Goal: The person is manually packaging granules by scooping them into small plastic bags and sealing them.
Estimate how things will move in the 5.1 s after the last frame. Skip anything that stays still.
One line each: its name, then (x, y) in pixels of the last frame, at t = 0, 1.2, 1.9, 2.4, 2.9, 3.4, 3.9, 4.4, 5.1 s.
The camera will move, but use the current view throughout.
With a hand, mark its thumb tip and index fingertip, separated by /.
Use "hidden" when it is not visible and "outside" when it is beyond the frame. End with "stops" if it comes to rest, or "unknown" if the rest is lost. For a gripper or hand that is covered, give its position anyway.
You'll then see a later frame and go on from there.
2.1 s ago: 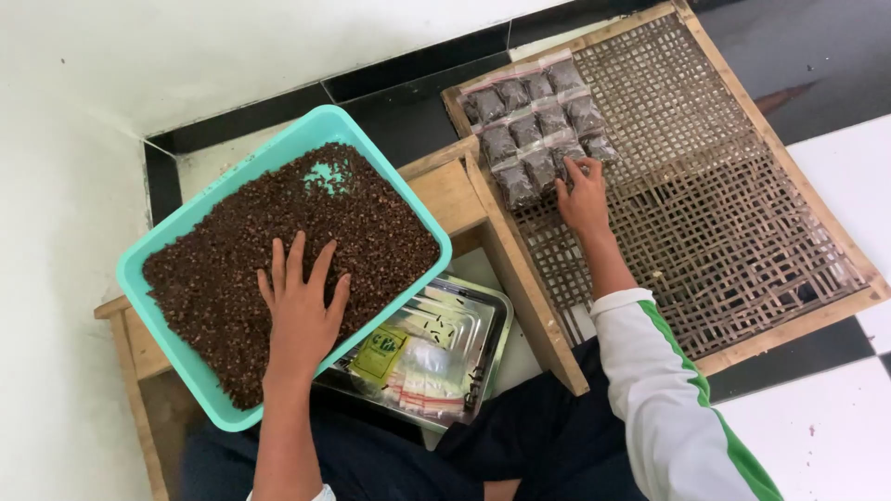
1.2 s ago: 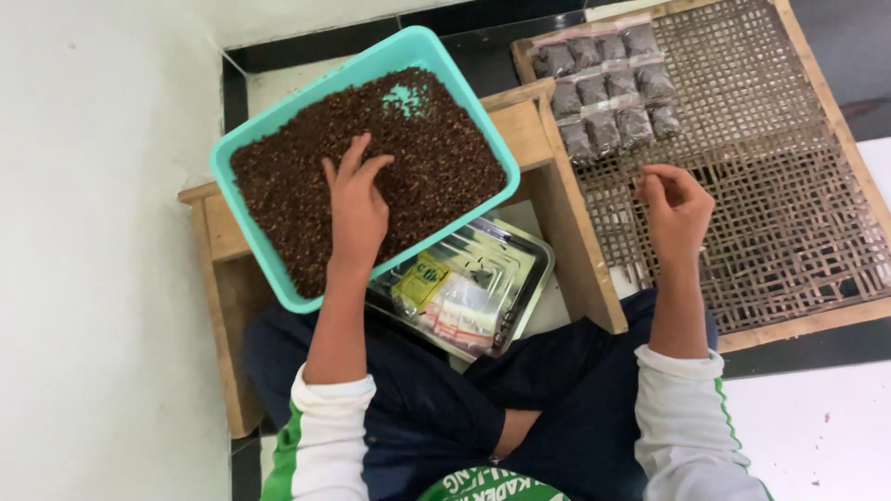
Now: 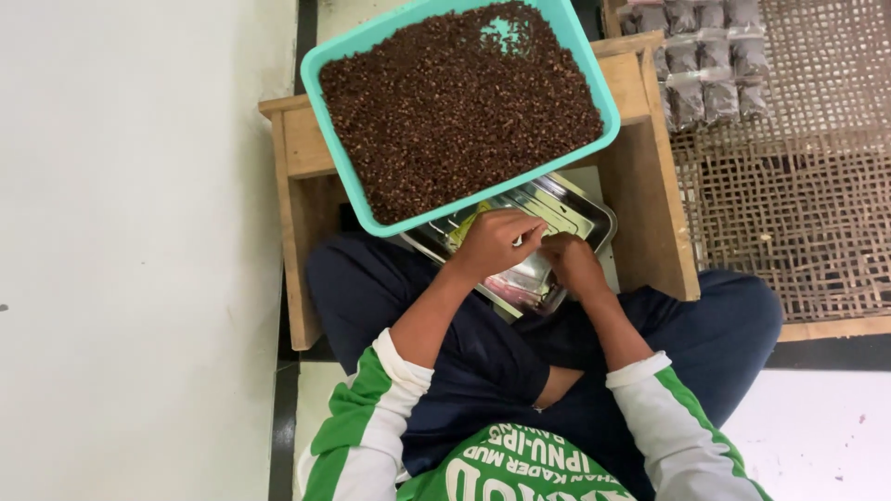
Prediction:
small clear zip bag with red seal: hidden (508, 104) (443, 93) (451, 98) (441, 107) (436, 108) (436, 103) (479, 118) (466, 127)
left hand: (543, 225)/(547, 224) (482, 115)/(485, 105) (478, 122)/(467, 128) (472, 121)/(474, 109) (470, 119)/(471, 115) (457, 112)/(461, 137) (459, 115)/(458, 143) (509, 153)/(472, 76) (498, 143)/(472, 93)
right hand: (544, 255)/(539, 247) (533, 111)/(547, 87) (464, 138)/(466, 121) (487, 128)/(483, 118) (477, 121)/(475, 119) (477, 111)/(479, 121) (478, 118)/(477, 97) (499, 110)/(510, 97) (473, 128)/(478, 117)

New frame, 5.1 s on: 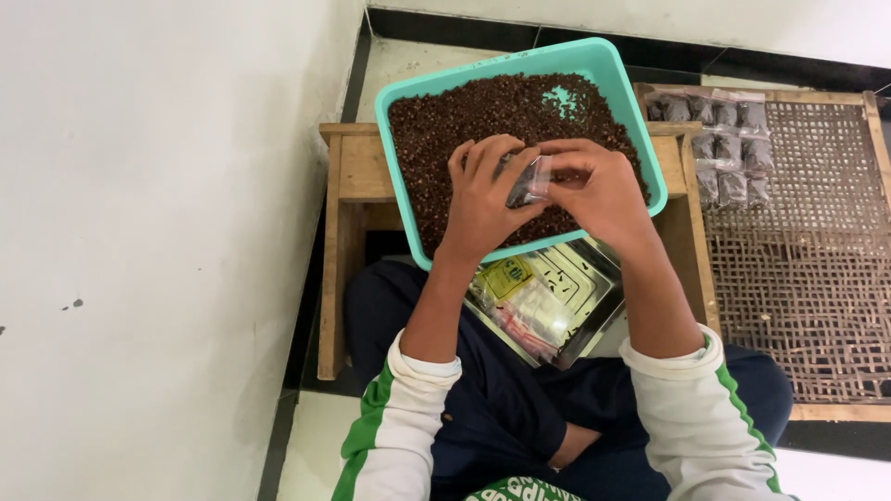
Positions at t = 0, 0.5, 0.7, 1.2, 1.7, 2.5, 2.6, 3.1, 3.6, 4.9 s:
small clear zip bag with red seal: (526, 180) (535, 186) (537, 184) (533, 188) (529, 183) (544, 176) (545, 176) (550, 168) (549, 171) (508, 169)
left hand: (547, 197)/(538, 151) (547, 192)/(546, 160) (547, 193)/(544, 163) (550, 191)/(543, 161) (549, 190)/(540, 149) (505, 171)/(514, 163) (510, 170)/(516, 142) (509, 177)/(510, 165) (502, 167)/(489, 118) (529, 174)/(514, 131)
right hand: (537, 181)/(542, 172) (529, 188)/(527, 175) (527, 188)/(527, 172) (539, 184)/(535, 198) (536, 182)/(526, 187) (549, 194)/(544, 163) (544, 196)/(536, 165) (562, 191)/(554, 173) (548, 194)/(545, 168) (548, 163)/(538, 154)

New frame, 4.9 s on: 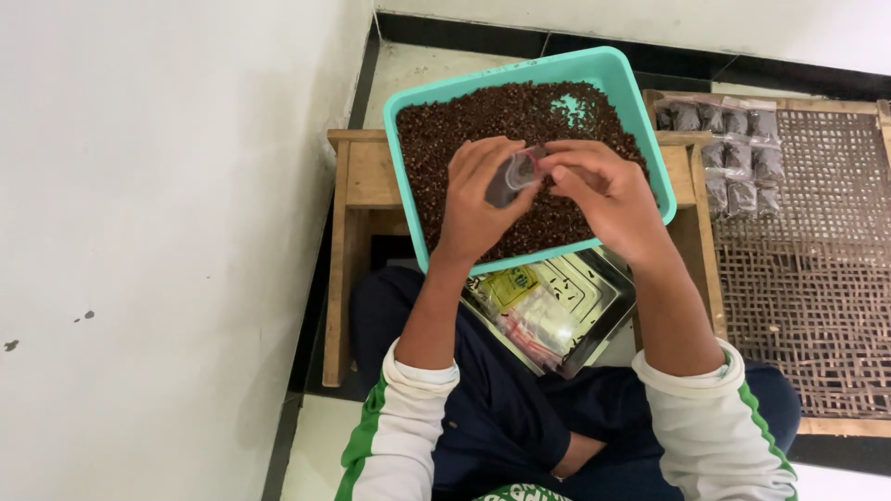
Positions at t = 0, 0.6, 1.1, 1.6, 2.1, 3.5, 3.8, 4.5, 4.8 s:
small clear zip bag with red seal: (515, 177) (435, 110) (435, 107) (446, 112) (461, 121) (521, 128) (516, 132) (521, 136) (522, 137)
left hand: (536, 182)/(522, 139) (460, 113)/(441, 69) (455, 112)/(438, 80) (466, 126)/(454, 84) (477, 139)/(468, 97) (544, 140)/(532, 100) (537, 152)/(514, 108) (538, 161)/(524, 113) (537, 159)/(524, 111)
right hand: (556, 172)/(546, 163) (454, 220)/(448, 146) (439, 196)/(445, 137) (474, 182)/(463, 137) (530, 119)/(542, 110) (540, 98)/(551, 115) (572, 68)/(566, 104) outside/(563, 38) (562, 6)/(560, 43)

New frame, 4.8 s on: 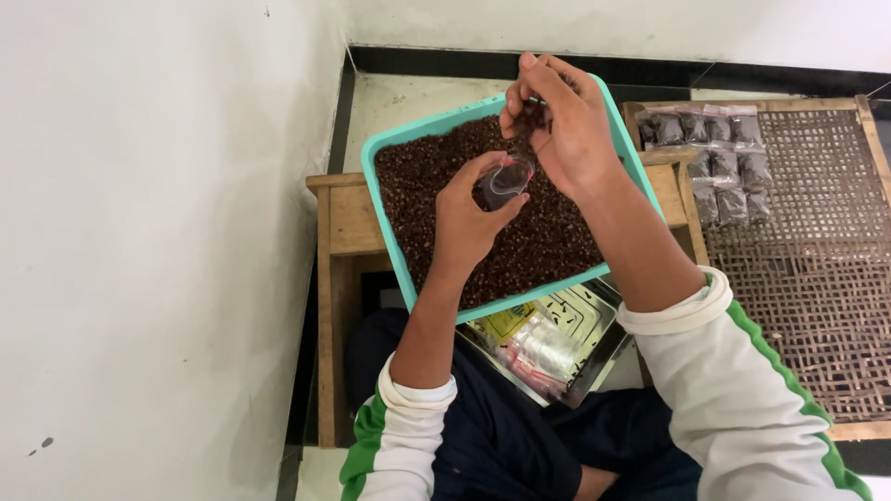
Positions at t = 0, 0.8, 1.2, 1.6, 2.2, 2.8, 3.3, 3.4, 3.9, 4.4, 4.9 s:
small clear zip bag with red seal: (504, 182) (498, 182) (502, 185) (501, 184) (499, 185) (502, 176) (513, 184) (509, 185) (515, 187) (504, 181) (483, 184)
left hand: (522, 203)/(504, 157) (523, 196)/(500, 154) (519, 208)/(501, 161) (519, 206)/(502, 162) (517, 206)/(499, 160) (520, 207)/(487, 145) (505, 217)/(495, 176) (509, 222)/(502, 176) (506, 222)/(499, 173) (545, 211)/(504, 142) (512, 201)/(480, 157)
right hand: (530, 62)/(532, 98) (522, 144)/(534, 171) (560, 41)/(545, 94) (551, 38)/(536, 88) (521, 141)/(522, 126) (521, 166)/(510, 179) (530, 194)/(514, 191) (528, 190)/(514, 191) (532, 196)/(518, 203) (503, 196)/(512, 202) (545, 126)/(533, 129)

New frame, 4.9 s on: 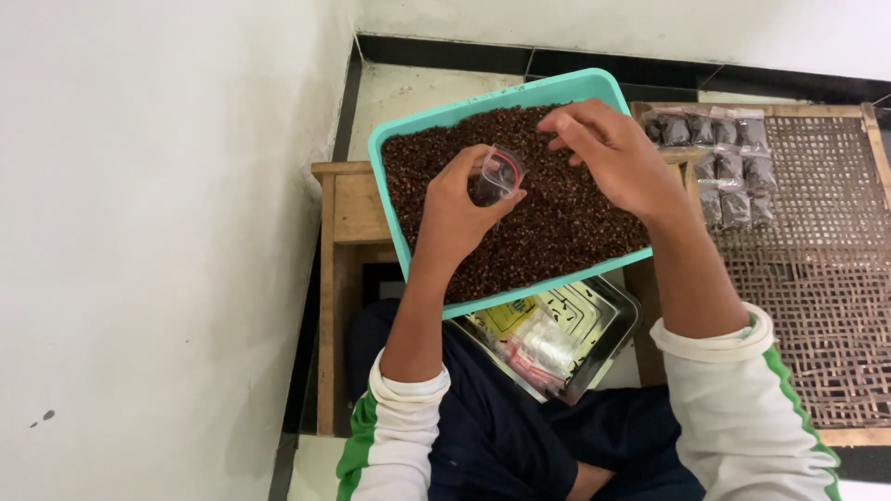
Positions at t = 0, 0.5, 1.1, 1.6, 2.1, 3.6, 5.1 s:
small clear zip bag with red seal: (494, 177) (488, 187) (507, 201) (511, 209) (513, 218) (514, 213) (510, 207)
left hand: (523, 196)/(492, 150) (517, 203)/(488, 157) (540, 219)/(510, 172) (538, 233)/(519, 179) (539, 248)/(527, 181) (539, 240)/(524, 183) (528, 236)/(519, 178)
right hand: (561, 120)/(547, 123) (652, 190)/(672, 179) (700, 207)/(705, 203) (541, 204)/(554, 172) (562, 153)/(555, 177) (565, 105)/(543, 142) (580, 89)/(555, 137)

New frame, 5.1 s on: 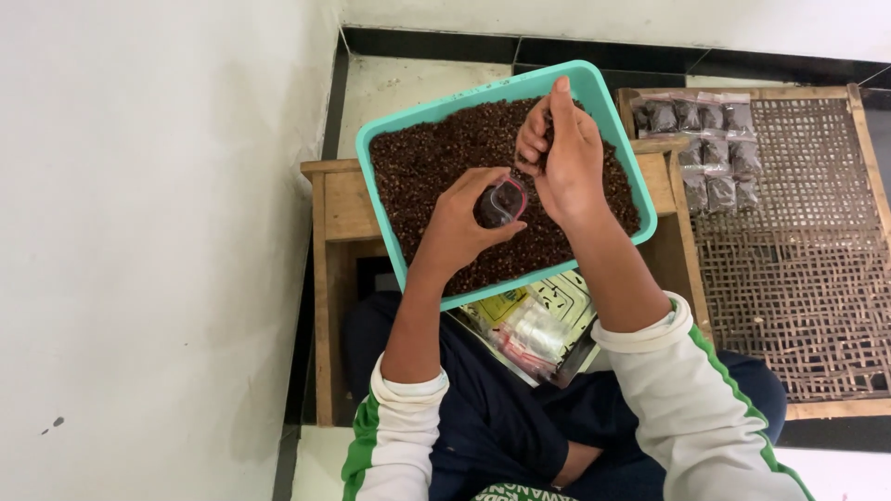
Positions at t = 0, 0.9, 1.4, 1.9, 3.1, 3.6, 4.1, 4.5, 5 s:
left hand: (519, 230)/(509, 173) (518, 229)/(507, 173) (518, 220)/(500, 162) (503, 243)/(484, 165) (507, 229)/(505, 176) (529, 223)/(509, 170) (521, 211)/(501, 171) stops
right hand: (568, 83)/(544, 131) (559, 99)/(533, 131) (516, 182)/(524, 163) (511, 209)/(510, 213) (541, 213)/(538, 204) (517, 217)/(513, 213) (554, 216)/(565, 174) (507, 203)/(519, 149) (501, 194)/(518, 145)

